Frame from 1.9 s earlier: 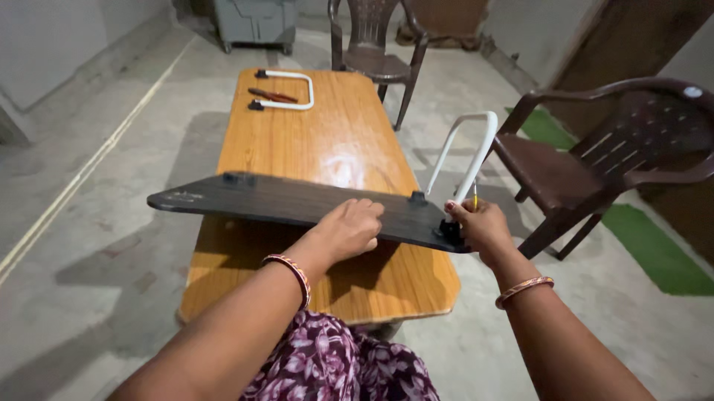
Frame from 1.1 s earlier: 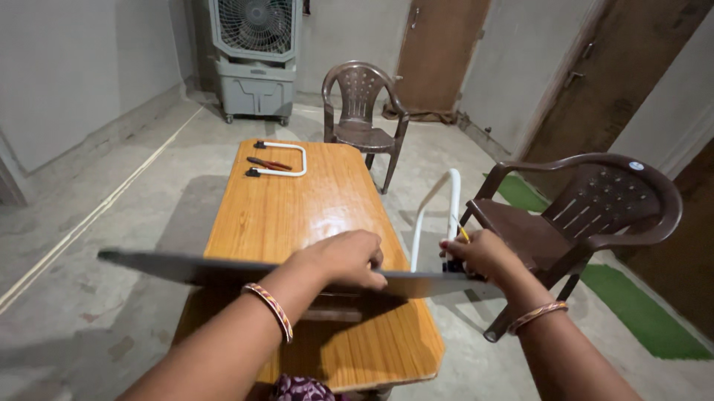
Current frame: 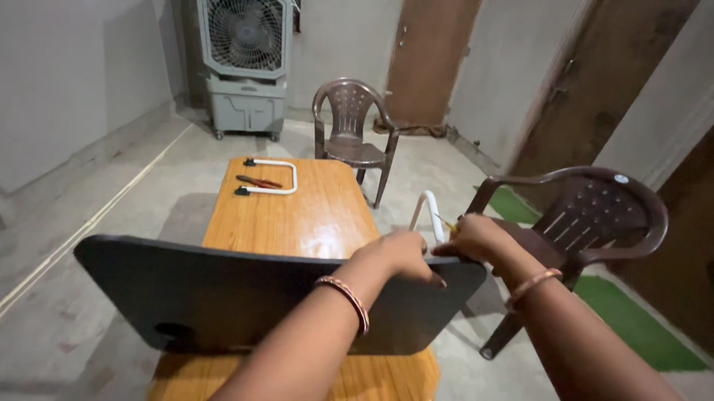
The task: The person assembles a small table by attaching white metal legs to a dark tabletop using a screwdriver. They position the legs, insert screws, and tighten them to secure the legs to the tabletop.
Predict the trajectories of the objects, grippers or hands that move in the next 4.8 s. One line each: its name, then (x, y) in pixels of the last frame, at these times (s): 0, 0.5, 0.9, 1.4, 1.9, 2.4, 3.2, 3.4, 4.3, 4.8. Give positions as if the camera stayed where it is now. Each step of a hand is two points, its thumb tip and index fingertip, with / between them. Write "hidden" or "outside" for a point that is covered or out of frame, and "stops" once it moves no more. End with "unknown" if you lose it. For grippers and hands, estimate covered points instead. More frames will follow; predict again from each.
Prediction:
dark wood-grain tabletop: (279, 299) (284, 293) (280, 289) (263, 348) (267, 360) (273, 360) (275, 355) (276, 351) stops
white U-shaped metal leg: (428, 209) (427, 203) (428, 201) (424, 224) (426, 253) (430, 258) (454, 260) stops
small yellow screwdriver: (451, 226) (451, 222) (450, 222) (464, 280) (445, 328) (459, 342) (465, 395) outside (458, 389) (454, 388)
left hand: (438, 288)/(417, 262) (432, 281)/(437, 274) (438, 284)/(443, 267) (422, 354)/(432, 321) outside/(410, 361) (427, 371)/(429, 366) (434, 342)/(439, 353) (441, 360)/(441, 366) (427, 365)/(430, 364) (427, 376)/(427, 365)
right hand: (434, 254)/(459, 252) (453, 250)/(454, 250) (454, 254)/(454, 249) (443, 291)/(450, 307) (426, 344)/(430, 353) (436, 354)/(437, 360) outside/(460, 387) outside/(458, 388) (464, 400)/(462, 385) (464, 395)/(461, 388)

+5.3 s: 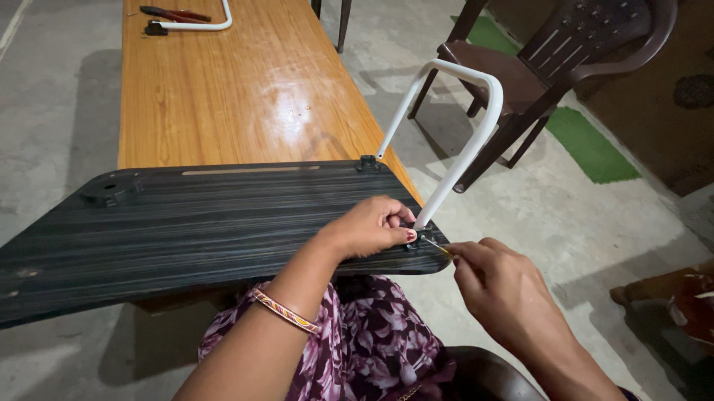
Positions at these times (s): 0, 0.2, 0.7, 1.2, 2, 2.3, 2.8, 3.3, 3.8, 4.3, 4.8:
right hand: (459, 261)/(452, 253) (454, 260)/(449, 254) (458, 266)/(452, 251) (455, 257)/(454, 255) (468, 274)/(465, 265) (461, 268)/(461, 256) (457, 264)/(446, 253) (461, 275)/(459, 259) (464, 272)/(458, 263) (463, 267)/(457, 263) (457, 279)/(446, 251)

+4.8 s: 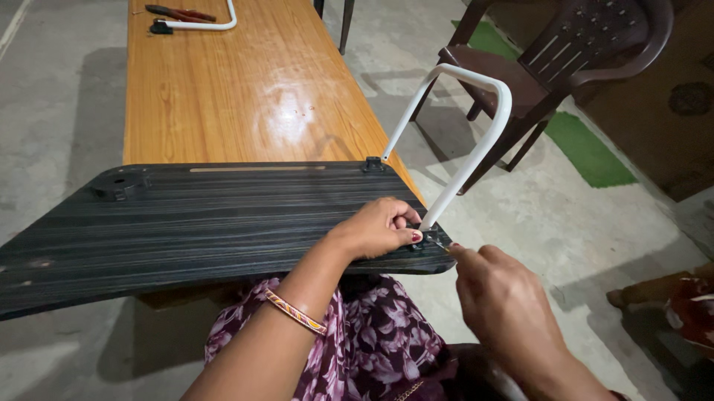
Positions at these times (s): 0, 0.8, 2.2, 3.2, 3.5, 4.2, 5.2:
small yellow screwdriver: (450, 251) (463, 253) (440, 223) (434, 218) (441, 221) (438, 223) (422, 223)
left hand: (419, 240)/(417, 226) (419, 243)/(416, 228) (415, 238)/(418, 226) (406, 230)/(421, 222) (415, 235)/(418, 222) (412, 235)/(422, 223) (409, 234)/(417, 222)
right hand: (462, 274)/(451, 247) (470, 266)/(480, 261) (427, 245)/(442, 247) (428, 242)/(440, 233) (429, 239)/(441, 244) (430, 240)/(438, 240) (425, 236)/(432, 231)

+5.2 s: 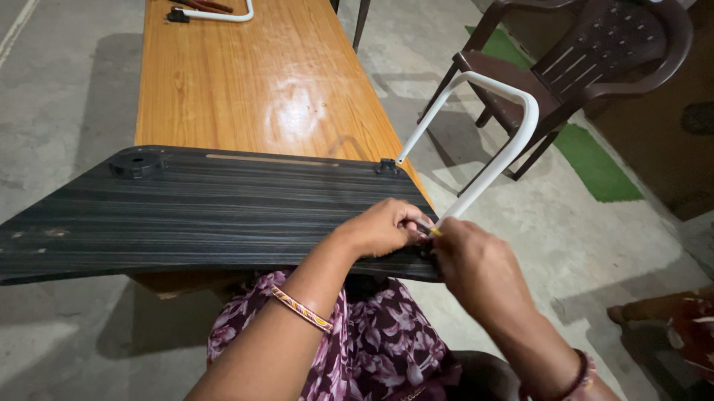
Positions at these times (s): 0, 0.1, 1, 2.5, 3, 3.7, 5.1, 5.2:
small yellow screwdriver: (435, 232) (451, 224) (435, 237) (434, 234) (443, 230) (447, 226) (435, 235) (444, 233)
right hand: (437, 245)/(444, 241) (437, 251)/(459, 247) (435, 246)/(450, 249) (437, 249)/(443, 240) (436, 248)/(449, 249) (438, 253)/(449, 248) (437, 248)/(452, 247) (428, 261)/(450, 249)

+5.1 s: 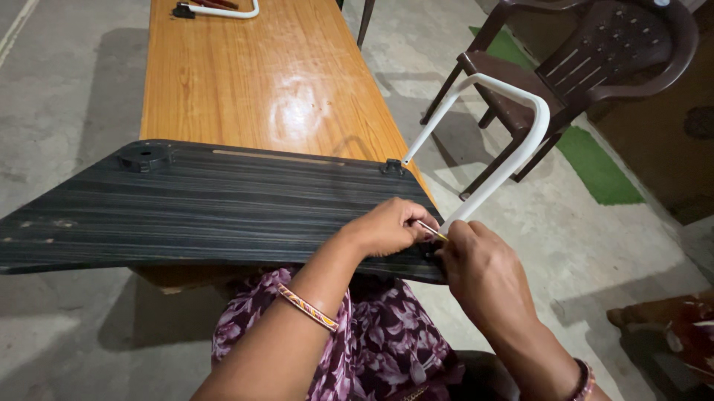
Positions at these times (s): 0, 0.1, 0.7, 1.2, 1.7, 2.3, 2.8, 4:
small yellow screwdriver: (440, 236) (448, 235) (435, 237) (447, 235) (448, 237) (452, 235) (454, 241) (450, 228)
left hand: (425, 231)/(435, 231) (427, 231)/(437, 231) (426, 236)/(435, 234) (425, 233)/(437, 234) (426, 233)/(439, 233) (427, 234)/(437, 233) (426, 237)/(434, 233) (429, 237)/(433, 247)
right hand: (442, 250)/(457, 249) (433, 263)/(455, 250) (442, 249)/(447, 242) (441, 254)/(452, 248) (442, 256)/(455, 248) (445, 258)/(453, 251) (443, 261)/(454, 257) (429, 241)/(437, 250)

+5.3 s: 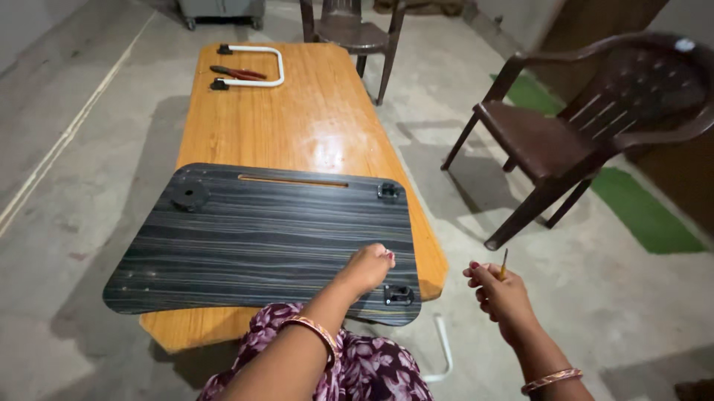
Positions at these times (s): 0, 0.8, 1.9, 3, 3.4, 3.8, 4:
white U-shaped metal leg: (442, 362) (442, 362) outside (502, 367) (571, 263) (446, 125) (384, 94)
small yellow screwdriver: (502, 271) (521, 307) (486, 391) (523, 371) (599, 288) hidden hidden
left hand: (392, 256)/(386, 265) (450, 273)/(454, 272) (526, 280)/(521, 283) (509, 267)/(506, 272) (415, 193)/(419, 198) (265, 155)/(274, 153) (246, 162)/(254, 158)
right hand: (474, 266)/(467, 278) (498, 306)/(496, 316) (486, 399)/(482, 390) (533, 379)/(531, 350) (592, 296)/(600, 288) (485, 178)/(471, 182) (415, 168)/(403, 163)

